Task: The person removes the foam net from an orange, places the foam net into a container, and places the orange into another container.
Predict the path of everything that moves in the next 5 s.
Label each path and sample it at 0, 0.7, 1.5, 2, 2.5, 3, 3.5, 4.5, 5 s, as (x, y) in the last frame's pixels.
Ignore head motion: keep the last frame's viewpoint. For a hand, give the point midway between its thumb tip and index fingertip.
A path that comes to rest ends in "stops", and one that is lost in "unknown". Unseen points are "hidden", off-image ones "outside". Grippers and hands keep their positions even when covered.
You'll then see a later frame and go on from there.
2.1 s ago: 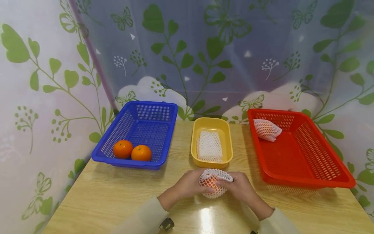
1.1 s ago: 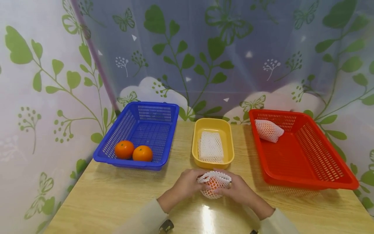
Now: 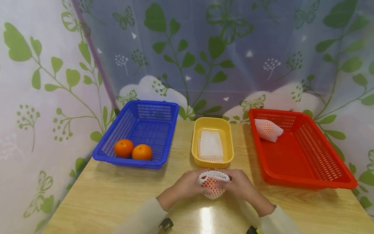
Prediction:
left hand: (213, 178) (209, 178) (206, 180) (209, 181) (209, 181) (205, 181) (204, 182) (211, 180) (206, 180)

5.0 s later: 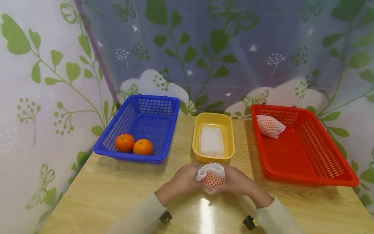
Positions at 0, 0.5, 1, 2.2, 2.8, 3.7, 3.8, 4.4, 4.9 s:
white foam net: (212, 177) (212, 176) (214, 175) (213, 174) (215, 173) (213, 172) (212, 172) (214, 171) (215, 167)

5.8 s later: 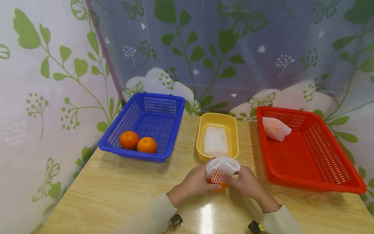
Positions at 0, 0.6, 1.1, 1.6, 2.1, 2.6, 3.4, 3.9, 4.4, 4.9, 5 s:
white foam net: (222, 168) (230, 149) (224, 137) (223, 137) (224, 140) (221, 140) (219, 141) stops
right hand: (220, 170) (228, 155) (224, 148) (223, 146) (225, 139) (214, 138) (209, 143) (208, 145) (211, 143) stops

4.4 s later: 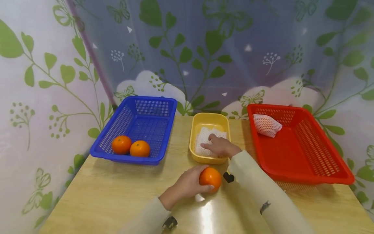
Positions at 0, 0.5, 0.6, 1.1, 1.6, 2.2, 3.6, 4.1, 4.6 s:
orange: (210, 180) (209, 180) (207, 181) (191, 167) (165, 142) (143, 125) (123, 101) (127, 104) (128, 107)
left hand: (210, 173) (208, 173) (207, 173) (192, 161) (163, 134) (136, 120) (128, 94) (130, 96) (134, 104)
right hand: (204, 143) (206, 142) (205, 141) (194, 139) (173, 142) (162, 143) stops

